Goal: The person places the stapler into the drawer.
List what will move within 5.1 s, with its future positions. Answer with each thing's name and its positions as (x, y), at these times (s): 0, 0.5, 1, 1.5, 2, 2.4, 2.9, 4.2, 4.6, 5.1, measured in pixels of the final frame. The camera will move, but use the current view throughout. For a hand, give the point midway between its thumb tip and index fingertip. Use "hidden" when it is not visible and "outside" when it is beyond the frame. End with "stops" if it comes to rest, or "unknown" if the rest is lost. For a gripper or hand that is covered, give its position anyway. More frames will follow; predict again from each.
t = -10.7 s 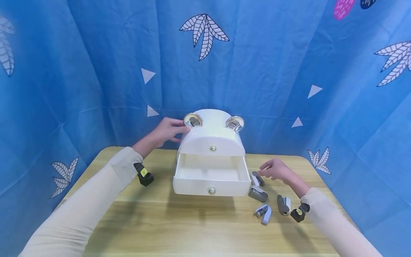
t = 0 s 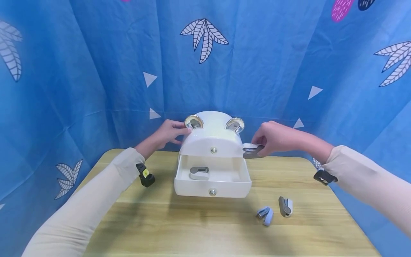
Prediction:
gray and white stapler: (252, 151) (233, 157) (224, 164) (222, 169) (221, 170) (221, 169) (219, 173) stops
right hand: (253, 154) (240, 161) (232, 168) (229, 169) (226, 171) (226, 169) (226, 165) (213, 186) (214, 206) (209, 199)

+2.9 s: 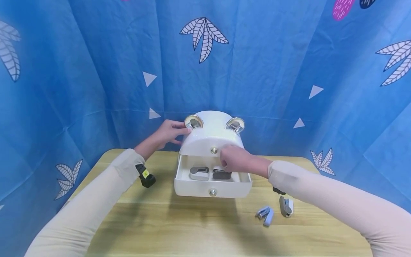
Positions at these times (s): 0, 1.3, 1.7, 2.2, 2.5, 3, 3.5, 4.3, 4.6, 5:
white rectangular drawer: (213, 183) (213, 183) (213, 183) (213, 183) (213, 183) (212, 182) (212, 178) (212, 167) stops
right hand: (226, 166) (214, 187) (214, 208) (209, 200) (207, 199) (206, 197) (205, 193) (207, 177) (208, 174) (208, 172)

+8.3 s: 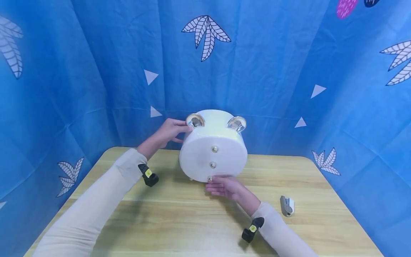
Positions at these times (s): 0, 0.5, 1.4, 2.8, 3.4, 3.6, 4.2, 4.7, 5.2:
white curved drawer: (211, 178) (211, 177) (210, 185) (212, 195) stops
right hand: (207, 180) (207, 182) (206, 196) (208, 221) (243, 190) (252, 192) (261, 212) (263, 217) (262, 219)

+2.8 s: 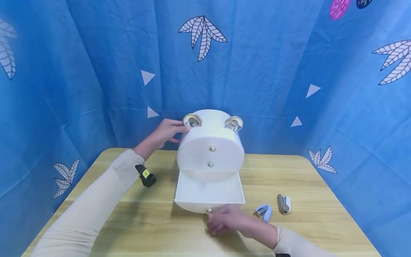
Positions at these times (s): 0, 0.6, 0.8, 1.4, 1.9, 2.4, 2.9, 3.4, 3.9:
light blue stapler: (264, 213) (264, 213) (264, 213) (264, 213) (263, 212) (263, 215) (259, 188) (238, 183) (231, 189)
right hand: (206, 222) (241, 190) (249, 192) (259, 213) (261, 217) (259, 219) (252, 192) (231, 187) (230, 195)

